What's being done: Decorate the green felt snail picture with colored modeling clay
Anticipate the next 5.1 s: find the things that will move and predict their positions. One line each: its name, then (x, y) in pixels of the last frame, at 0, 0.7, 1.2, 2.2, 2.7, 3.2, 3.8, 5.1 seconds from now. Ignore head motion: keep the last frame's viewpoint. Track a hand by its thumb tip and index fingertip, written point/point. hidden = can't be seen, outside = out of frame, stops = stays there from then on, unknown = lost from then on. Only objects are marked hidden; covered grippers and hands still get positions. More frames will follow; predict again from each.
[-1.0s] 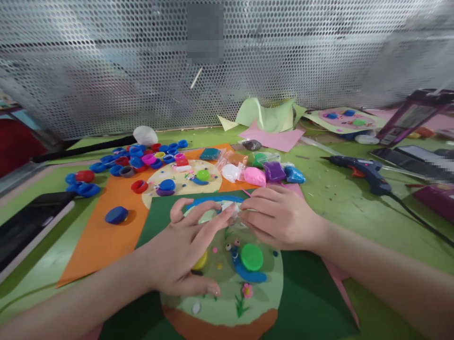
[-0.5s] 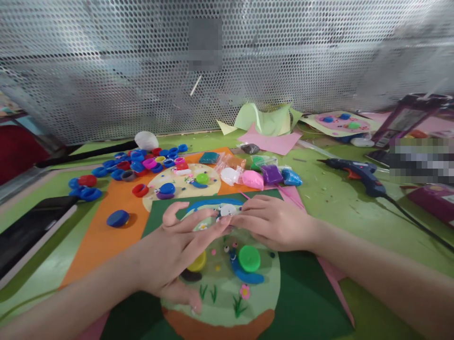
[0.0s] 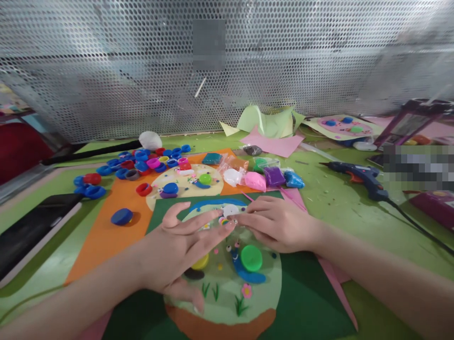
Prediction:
green felt snail picture: (223, 263) (223, 263) (229, 253) (214, 258) (221, 271) (226, 256) stops
left hand: (210, 303)/(227, 225) (194, 241)/(185, 183) (179, 209)/(182, 195) (143, 203)/(139, 194) (179, 231)/(203, 203) (193, 258)/(204, 220) (193, 247)/(188, 199) (175, 202)/(178, 192)
right hand: (254, 224)/(235, 220) (249, 226)/(225, 218) (250, 205)/(239, 197) (280, 175)/(283, 178) (258, 214)/(237, 213) (253, 218)/(232, 193) (244, 209)/(231, 191) (249, 226)/(220, 217)

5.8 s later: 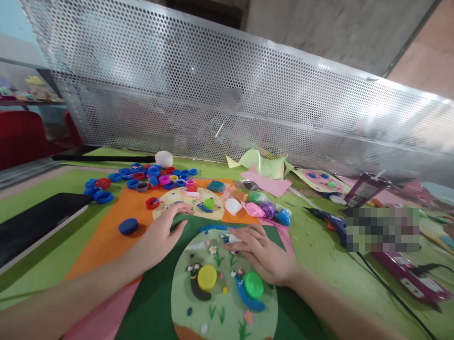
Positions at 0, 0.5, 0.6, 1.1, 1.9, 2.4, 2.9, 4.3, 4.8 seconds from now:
left hand: (189, 218)/(191, 212) (187, 219)/(190, 212) (187, 219)/(191, 212) (187, 219)/(192, 212) (209, 236)/(227, 213) (211, 237)/(227, 217) (202, 223)/(209, 219) (196, 224)/(215, 223) (188, 221)/(180, 235)
right hand: (248, 253)/(232, 233) (246, 251)/(233, 230) (244, 249)/(233, 225) (235, 248)/(233, 216) (241, 248)/(232, 226) (242, 247)/(232, 226) (258, 232)/(248, 227) (262, 243)/(255, 216) (255, 247)/(244, 232)

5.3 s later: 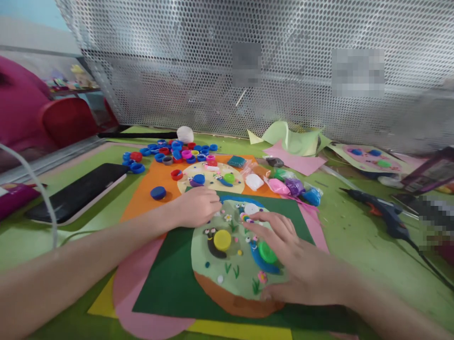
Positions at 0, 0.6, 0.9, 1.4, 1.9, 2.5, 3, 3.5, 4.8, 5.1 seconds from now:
green felt snail picture: (240, 247) (240, 247) (240, 247) (240, 240) (251, 197) (253, 193) (252, 201) (246, 225) (231, 245) (231, 245)
left hand: (216, 209)/(213, 213) (216, 209)/(213, 214) (215, 208)/(215, 210) (215, 186)/(215, 186) (202, 167)/(203, 147) (191, 148)/(186, 157) (190, 153)/(188, 162) (185, 193)/(170, 204) (190, 217)/(195, 222) unknown
right hand: (261, 294)/(243, 227) (256, 312)/(238, 231) (254, 302)/(237, 230) (276, 205)/(275, 184) (314, 177)/(316, 171) (322, 173)/(320, 168) (314, 174)/(309, 172) (294, 184)/(288, 186) (263, 172)/(263, 166) (255, 167)/(256, 161)

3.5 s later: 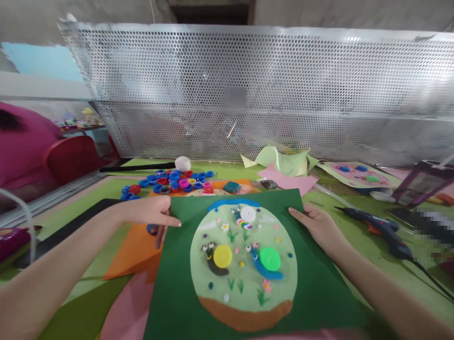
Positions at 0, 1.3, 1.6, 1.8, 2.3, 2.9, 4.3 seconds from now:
green felt snail picture: (245, 257) (231, 282) stops
bag of brown clay: (253, 196) (253, 196) (251, 192) (247, 188) (234, 218) (242, 215) (255, 228)
left hand: (183, 226)/(167, 239) (187, 251)/(192, 257) unknown
right hand: (287, 208)/(284, 209) (258, 197)/(258, 190) (250, 191)/(252, 185) (249, 193)/(244, 184) (238, 233)/(243, 226) (241, 235)/(247, 246) (250, 238)/(246, 220)

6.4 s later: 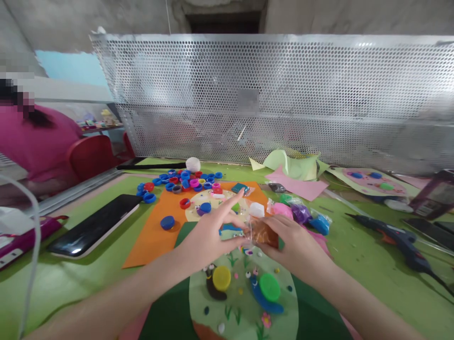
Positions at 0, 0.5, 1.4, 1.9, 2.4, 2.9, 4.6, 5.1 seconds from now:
bag of brown clay: (263, 232) (274, 219) (267, 230) (263, 240) (268, 275) (269, 279) (287, 243) (287, 243)
left hand: (249, 239)/(244, 190) (226, 196)/(228, 184) (247, 225)/(246, 236) (247, 236)/(243, 248) (253, 256)/(247, 267) (255, 256)/(250, 268) (239, 225)/(235, 194) (241, 224)/(245, 210)
right hand: (260, 241)/(257, 231) (270, 228)/(267, 210) (265, 238)/(259, 223) (262, 239)/(259, 234) (260, 241)/(262, 260) (257, 246)/(262, 265) unknown

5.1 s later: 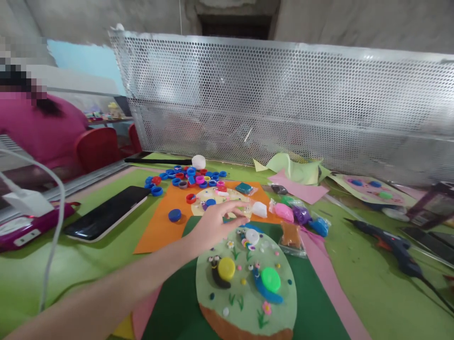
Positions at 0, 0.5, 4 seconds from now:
left hand: (248, 219)/(251, 206) (273, 255)/(280, 230) (229, 218)/(230, 209)

